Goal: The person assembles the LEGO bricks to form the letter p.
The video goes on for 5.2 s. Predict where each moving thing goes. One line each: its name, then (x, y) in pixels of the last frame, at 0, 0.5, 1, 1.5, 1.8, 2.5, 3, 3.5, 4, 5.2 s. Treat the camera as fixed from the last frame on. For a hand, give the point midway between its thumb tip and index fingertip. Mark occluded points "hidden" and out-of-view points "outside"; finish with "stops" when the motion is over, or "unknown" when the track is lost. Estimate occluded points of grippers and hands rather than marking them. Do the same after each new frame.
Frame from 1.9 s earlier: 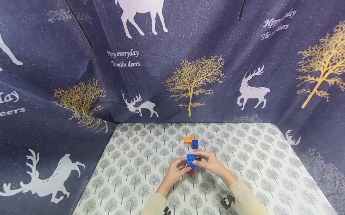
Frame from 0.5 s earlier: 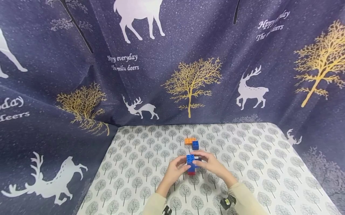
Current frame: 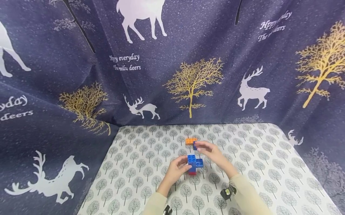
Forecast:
small blue square LEGO brick: (195, 146) (195, 146) (195, 146) (197, 145) (197, 145) (201, 145) (203, 148) (204, 153) (204, 157) (203, 159)
right hand: (196, 147) (199, 140) (199, 142) (198, 144) (198, 145) (202, 145) (205, 147) (207, 151) (207, 156) (205, 158)

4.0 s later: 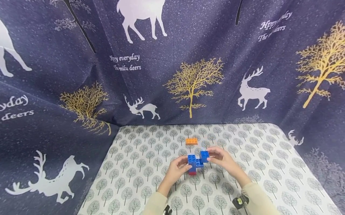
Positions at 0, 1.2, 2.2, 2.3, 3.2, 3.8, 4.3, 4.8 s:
right hand: (207, 156) (205, 158) (203, 159) (203, 159) (204, 144) (202, 137) (198, 138) (195, 141)

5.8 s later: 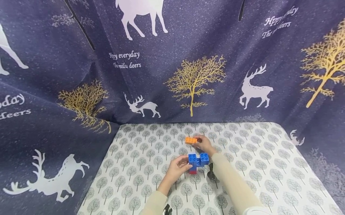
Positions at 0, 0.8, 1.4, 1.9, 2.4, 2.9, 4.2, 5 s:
flat orange LEGO brick: (191, 140) (194, 138) (195, 137) (196, 138) (199, 141) (198, 148) (196, 155) (196, 156)
right hand: (193, 142) (195, 139) (197, 137) (198, 138) (201, 142) (201, 149) (199, 155) (198, 156)

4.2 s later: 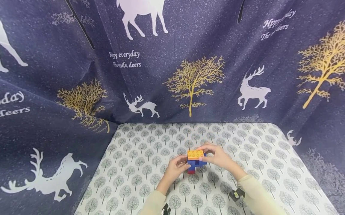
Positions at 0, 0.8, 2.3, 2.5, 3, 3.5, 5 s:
right hand: (198, 155) (197, 156) (196, 156) (197, 156) (197, 156) (197, 156) (206, 158)

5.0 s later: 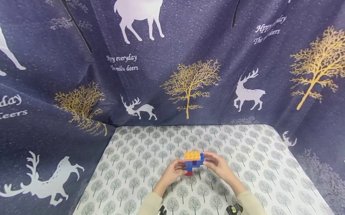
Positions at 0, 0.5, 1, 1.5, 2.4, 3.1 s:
small blue square LEGO brick: (201, 158) (200, 157) (198, 152) (195, 151) (194, 152) (192, 153)
flat orange LEGO brick: (192, 156) (192, 151) (190, 145) (188, 144) (187, 146) (186, 148)
right hand: (203, 159) (203, 155) (200, 149) (198, 150) (196, 153) (195, 153)

